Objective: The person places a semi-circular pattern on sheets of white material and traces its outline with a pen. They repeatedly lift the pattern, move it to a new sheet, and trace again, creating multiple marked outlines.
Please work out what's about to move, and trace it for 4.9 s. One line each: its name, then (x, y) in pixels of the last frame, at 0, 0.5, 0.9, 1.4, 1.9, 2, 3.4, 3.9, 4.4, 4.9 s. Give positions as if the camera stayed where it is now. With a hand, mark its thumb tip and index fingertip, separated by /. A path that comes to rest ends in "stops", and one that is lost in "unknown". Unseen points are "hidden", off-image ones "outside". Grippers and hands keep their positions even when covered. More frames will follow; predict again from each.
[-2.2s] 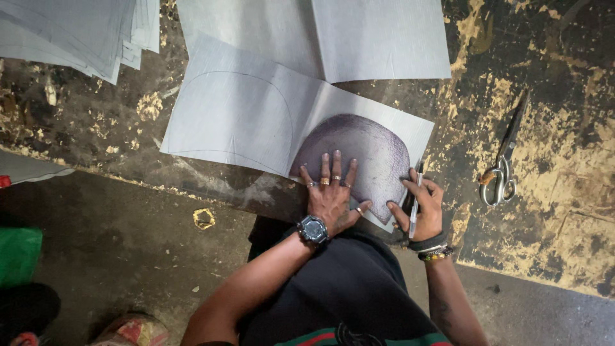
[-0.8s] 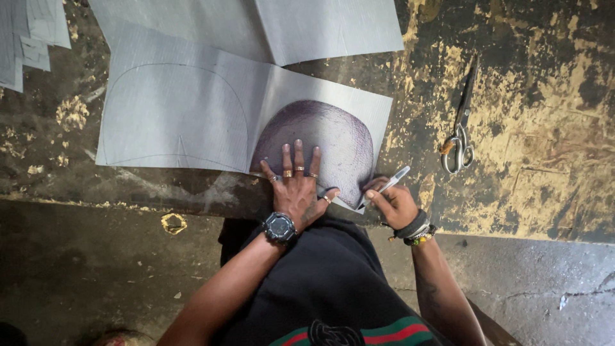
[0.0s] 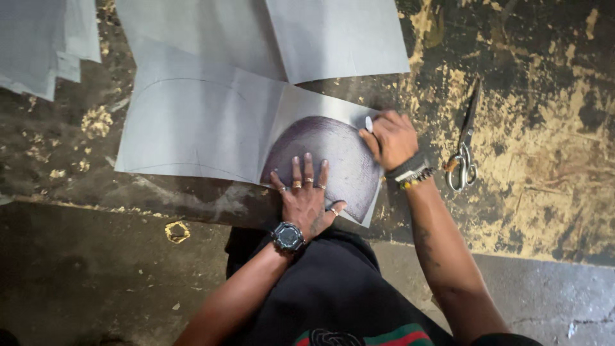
purple semi-circular pattern: (325, 163) (333, 150) (331, 151) (319, 163) (324, 162) (324, 163) (334, 156) (337, 155) (355, 205) (343, 210)
white pen: (369, 125) (268, 172) (283, 153) (320, 125) (410, 170) (414, 178) (314, 190) (401, 226) (412, 212) (391, 209)
white sheet with traced outlines: (259, 130) (259, 130) (259, 130) (259, 130) (259, 130) (259, 130) (259, 130) (259, 130) (259, 130) (273, 135)
left hand: (343, 204)/(324, 159) (342, 199)/(323, 163) (338, 199)/(326, 175) (340, 201)/(321, 163) (344, 204)/(325, 158) (341, 202)/(325, 158) (295, 151)/(327, 127) (300, 161)/(334, 125) (330, 224)/(333, 180) (194, 101)/(140, 90)
right hand: (360, 133)/(371, 133) (264, 167)/(269, 160) (263, 170)/(262, 167) (294, 125)/(298, 125) (388, 158)/(390, 162) (393, 169)/(392, 173) (291, 190)/(287, 181) (377, 220)/(376, 216) (406, 195)/(409, 180) (388, 192)/(395, 178)

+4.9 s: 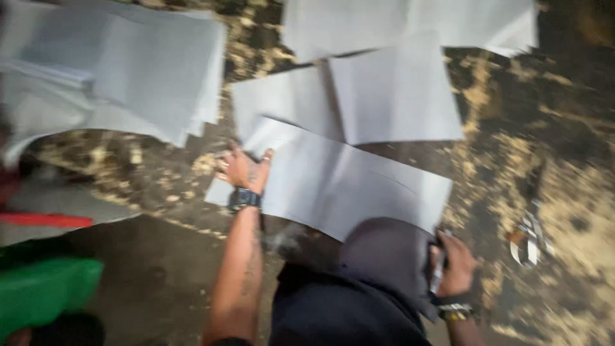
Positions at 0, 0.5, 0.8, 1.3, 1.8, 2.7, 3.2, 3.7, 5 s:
purple semi-circular pattern: (386, 259) (385, 262) (384, 261) (378, 261) (427, 237) (389, 204) stops
white pen: (438, 266) (445, 264) (435, 266) (423, 260) (491, 278) (438, 202) (469, 253) (492, 253) (400, 170)
white sheet with traced outlines: (329, 183) (146, 79) (207, 99) stops
white creased sheet: (338, 101) (338, 101) (338, 101) (340, 105) (337, 106) (342, 178) (348, 173) stops
left hand: (270, 152)/(236, 143) (90, 49)/(9, 14) (256, 100)/(240, 73) (366, 149)/(349, 113) (351, 139)/(358, 131) (398, 242)/(395, 204) (404, 247)/(400, 204) stops
right hand: (435, 247)/(443, 234) (436, 247)/(446, 236) (428, 250)/(439, 236) (401, 258)/(430, 239) (480, 253)/(496, 246) (433, 198)/(448, 184) (468, 239)/(483, 231) (469, 228)/(469, 217) (384, 173)/(386, 174)

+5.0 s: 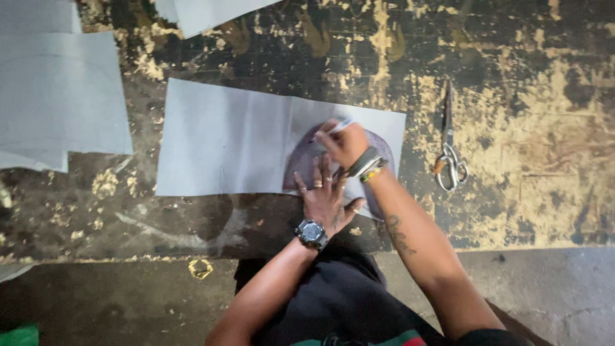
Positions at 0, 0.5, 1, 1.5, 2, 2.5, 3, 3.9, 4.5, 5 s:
purple semi-circular pattern: (340, 167) (342, 165) (342, 166) (342, 168) (345, 167) (350, 163) (353, 165) (344, 167) (227, 146) (217, 150)
white pen: (336, 129) (330, 157) (321, 140) (408, 144) (407, 258) (336, 198) (327, 193) (459, 210) (421, 187) (418, 186)
left hand: (362, 201)/(345, 163) (364, 200)/(343, 165) (363, 202)/(345, 171) (365, 206)/(348, 166) (364, 203)/(348, 165) (343, 166)/(351, 160) (334, 157)/(350, 151) (358, 196)/(335, 162) (254, 172)/(212, 143) (248, 173)/(200, 148)
right hand: (321, 136)/(324, 137) (316, 169)/(314, 162) (303, 153)/(303, 150) (388, 141)/(392, 142) (385, 245)/(386, 245) (314, 202)/(312, 196) (307, 196)/(306, 189) (440, 206)/(440, 203) (401, 186)/(402, 182) (398, 185)/(399, 182)

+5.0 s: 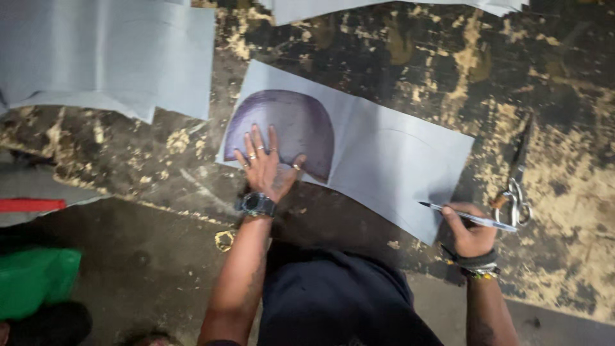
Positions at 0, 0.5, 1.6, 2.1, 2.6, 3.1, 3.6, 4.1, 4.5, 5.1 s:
white pen: (468, 217) (465, 213) (251, 121) (229, 129) (271, 75) (244, 117) (239, 120) (296, 64) (343, 110) (342, 199)
right hand: (447, 211)/(449, 207) (444, 207)/(445, 204) (240, 135)/(243, 131) (219, 149)/(220, 143) (255, 89)/(262, 89) (234, 134)/(233, 129) (227, 135)/(228, 131) (285, 76)/(296, 79) (327, 109)/(332, 109) (320, 206)/(319, 203)

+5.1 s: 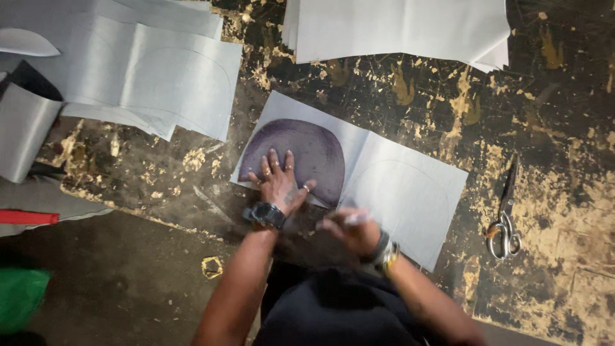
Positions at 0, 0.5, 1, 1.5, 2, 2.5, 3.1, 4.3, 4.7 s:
purple semi-circular pattern: (298, 158) (300, 154) (302, 152) (295, 150) (297, 154) (302, 162) (330, 193) (406, 191) (418, 195)
white pen: (348, 221) (277, 171) (263, 170) (325, 167) (355, 187) (377, 183) (379, 202) (454, 221) (464, 232)
white creased sheet: (354, 171) (354, 171) (354, 171) (354, 171) (354, 171) (354, 171) (351, 155) (207, 76) (203, 73)
left hand: (312, 182)/(287, 152) (282, 131)/(277, 147) (284, 128)/(281, 145) (284, 149)/(284, 143) (302, 177)/(285, 145) (308, 180)/(281, 155) (265, 148)/(248, 140) (226, 83)/(192, 57) (218, 86)/(184, 70)
right hand: (326, 226)/(326, 224) (265, 179)/(264, 174) (251, 178)/(249, 172) (311, 179)/(316, 176) (336, 194)/(343, 194) (367, 179)/(364, 168) (351, 219)/(375, 186) (429, 211)/(449, 219) (444, 218)/(464, 226)

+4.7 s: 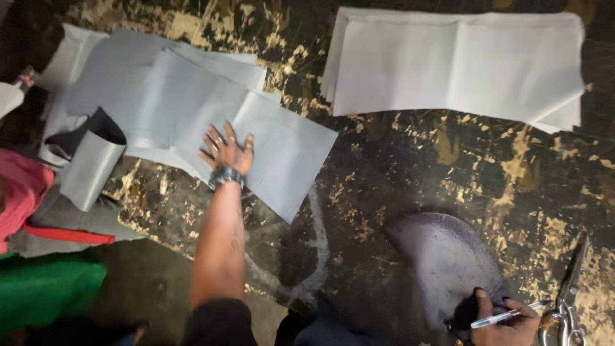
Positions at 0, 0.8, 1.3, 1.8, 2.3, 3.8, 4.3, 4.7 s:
purple semi-circular pattern: (450, 264) (495, 271) (451, 290) (436, 292) (436, 292) (433, 304) (388, 295) (354, 288)
white pen: (504, 315) (548, 342) (511, 322) (498, 157) (527, 210) (465, 336) (427, 335) (369, 329)
white creased sheet: (235, 130) (199, 111) (211, 108) stops
white sheet with folded corner: (455, 65) (455, 65) (463, 71) (388, 139) (411, 165) (360, 205) stops
white creased sheet: hidden hidden hidden (392, 86) (423, 112) (441, 169) stops
left hand: (249, 138)/(222, 122) (296, 106)/(276, 99) (354, 117)/(349, 118) (287, 186)/(280, 182) (297, 178)/(297, 174) (342, 269)/(338, 255) (363, 293)/(349, 262) (323, 307)/(304, 288)
right hand: (480, 294)/(505, 309) (530, 309)/(557, 325) (498, 307)/(523, 307) (479, 153)/(527, 147) (497, 200)/(535, 205) (439, 314)/(483, 317) (396, 332)/(428, 318) (352, 324)/(366, 296)

